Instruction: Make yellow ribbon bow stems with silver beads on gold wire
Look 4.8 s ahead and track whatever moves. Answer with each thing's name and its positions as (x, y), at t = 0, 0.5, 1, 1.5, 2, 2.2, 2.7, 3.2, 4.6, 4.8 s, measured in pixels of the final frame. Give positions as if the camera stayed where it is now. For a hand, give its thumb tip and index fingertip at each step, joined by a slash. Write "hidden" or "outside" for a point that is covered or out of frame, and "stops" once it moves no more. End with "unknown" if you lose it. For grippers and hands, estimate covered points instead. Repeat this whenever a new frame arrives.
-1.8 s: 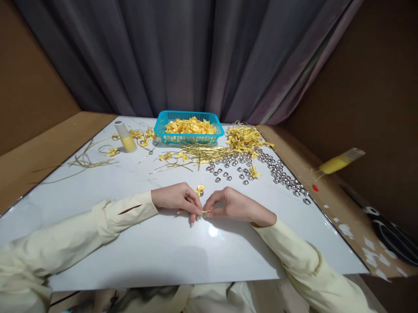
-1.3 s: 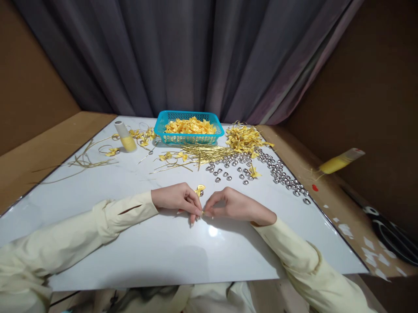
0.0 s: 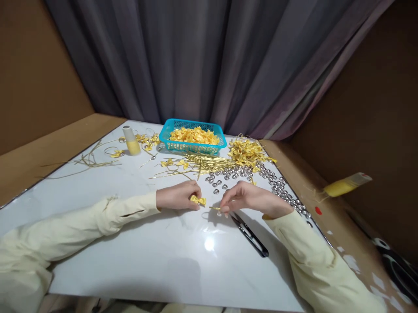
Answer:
yellow ribbon bow: (198, 200) (206, 200) (207, 209) (204, 211) (203, 207) (200, 209) (201, 209) (204, 211) (214, 204) (213, 204)
gold wire loop: (215, 209) (215, 220) (213, 219) (209, 218) (206, 213) (203, 214) (204, 213) (207, 216) hidden (216, 213)
left hand: (200, 206)/(199, 201) (212, 210)/(206, 206) (207, 216)/(208, 217) (202, 221)/(205, 213) (201, 213)/(197, 215) (201, 212)/(196, 219) (200, 212)/(195, 217) (208, 207)/(200, 217) (214, 209)/(213, 213) (212, 208)/(212, 211)
right hand: (221, 210)/(220, 214) (225, 222)/(222, 225) (221, 220)/(216, 223) (215, 216)/(212, 222) (210, 212)/(212, 217) (208, 215)/(208, 220) (209, 214)/(209, 219) (212, 214)/(211, 220) (223, 207)/(218, 213) (223, 206)/(218, 211)

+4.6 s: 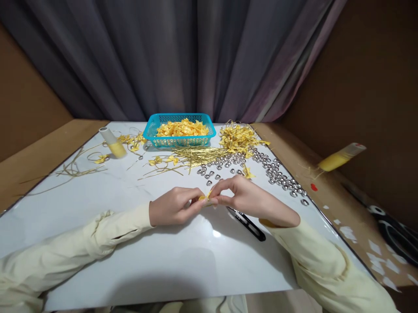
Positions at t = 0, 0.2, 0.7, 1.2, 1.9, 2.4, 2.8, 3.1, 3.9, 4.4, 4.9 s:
yellow ribbon bow: (204, 197) (204, 197) (204, 196) (204, 197) (203, 194) (202, 196) (201, 197) (200, 197) (203, 191) (203, 190) (201, 187)
left hand: (204, 202)/(205, 206) (202, 201)/(204, 205) (202, 198)/(202, 203) (202, 197)/(201, 205) (203, 198)/(202, 204) (203, 198)/(202, 205) (202, 199)/(203, 205) (203, 201)/(203, 206) (200, 195)/(199, 202) (200, 196)/(201, 200) (198, 193)/(198, 198)
right hand: (213, 199)/(209, 206) (213, 198)/(209, 203) (213, 195)/(210, 201) (213, 195)/(210, 203) (211, 195)/(208, 200) (211, 195)/(209, 200) (210, 195)/(209, 203) (210, 196)/(210, 204) (211, 192)/(212, 192) (205, 195)/(206, 197) (215, 187)/(217, 190)

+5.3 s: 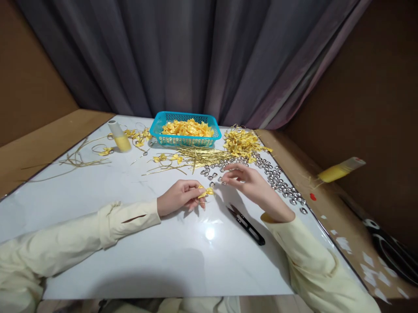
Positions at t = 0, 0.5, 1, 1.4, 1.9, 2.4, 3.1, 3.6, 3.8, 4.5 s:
yellow ribbon bow: (206, 192) (207, 192) (207, 193) (207, 193) (208, 192) (208, 188) (206, 184) stops
gold wire loop: hidden hidden hidden (206, 204) (208, 202) (205, 196) (204, 193) stops
left hand: (208, 189)/(203, 199) (206, 189)/(202, 198) (208, 192)/(204, 201) (206, 196)/(205, 203) (203, 197)/(207, 201) (203, 193)/(204, 197) (201, 188)/(204, 194) stops
right hand: (227, 180)/(223, 173) (213, 192)/(210, 187) (212, 191)/(218, 195) (212, 197)/(212, 201) (206, 204)/(208, 208) (211, 193)/(209, 196) (209, 191)/(205, 192) (207, 191)/(205, 193) (208, 192)/(207, 197) (198, 203)/(207, 208)

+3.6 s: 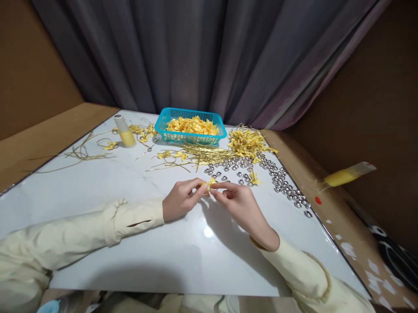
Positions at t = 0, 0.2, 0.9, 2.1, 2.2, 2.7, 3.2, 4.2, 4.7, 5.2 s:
left hand: (207, 187)/(208, 193) (207, 187)/(208, 193) (206, 187)/(206, 193) (206, 183)/(206, 190) (206, 183)/(205, 192) (205, 180)/(206, 187) (206, 175)/(206, 182) (209, 181)/(210, 188) (210, 182)/(209, 190) (211, 184)/(208, 192)
right hand: (212, 190)/(209, 191) (213, 191)/(211, 195) (203, 201)/(212, 207) (206, 209)/(199, 217) (209, 206)/(199, 210) (215, 191)/(211, 186) (223, 182)/(222, 187) (216, 191)/(225, 205) (218, 191)/(226, 205) (220, 193)/(232, 204)

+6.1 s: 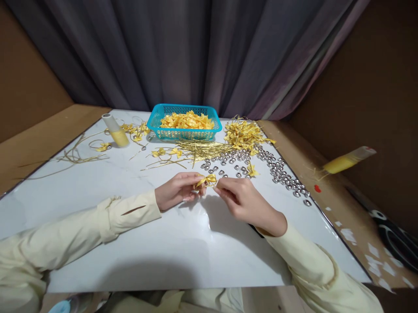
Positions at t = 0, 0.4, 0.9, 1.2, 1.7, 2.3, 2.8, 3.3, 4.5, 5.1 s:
yellow ribbon bow: (207, 180) (207, 181) (208, 186) (208, 189) (209, 196) (209, 192) (209, 192) (210, 193) (207, 188) (207, 188)
gold wire loop: (212, 186) (212, 187) (212, 193) (212, 197) (212, 203) (211, 200) (211, 199) (211, 200) hidden hidden
left hand: (205, 178)/(204, 187) (206, 179)/(203, 189) (206, 184)/(203, 193) (207, 187)/(203, 198) (208, 193)/(203, 204) (209, 190)/(204, 199) (208, 189)/(205, 199) (208, 189)/(204, 198) (208, 187)/(203, 195) (208, 186)/(203, 192)
right hand: (219, 190)/(226, 201) (218, 192)/(225, 202) (226, 196)/(229, 202) (228, 203)/(232, 206) (221, 205)/(236, 209) (215, 200)/(230, 209) (216, 200)/(233, 207) (217, 201)/(234, 207) (214, 198)/(231, 204) (212, 197)/(226, 203)

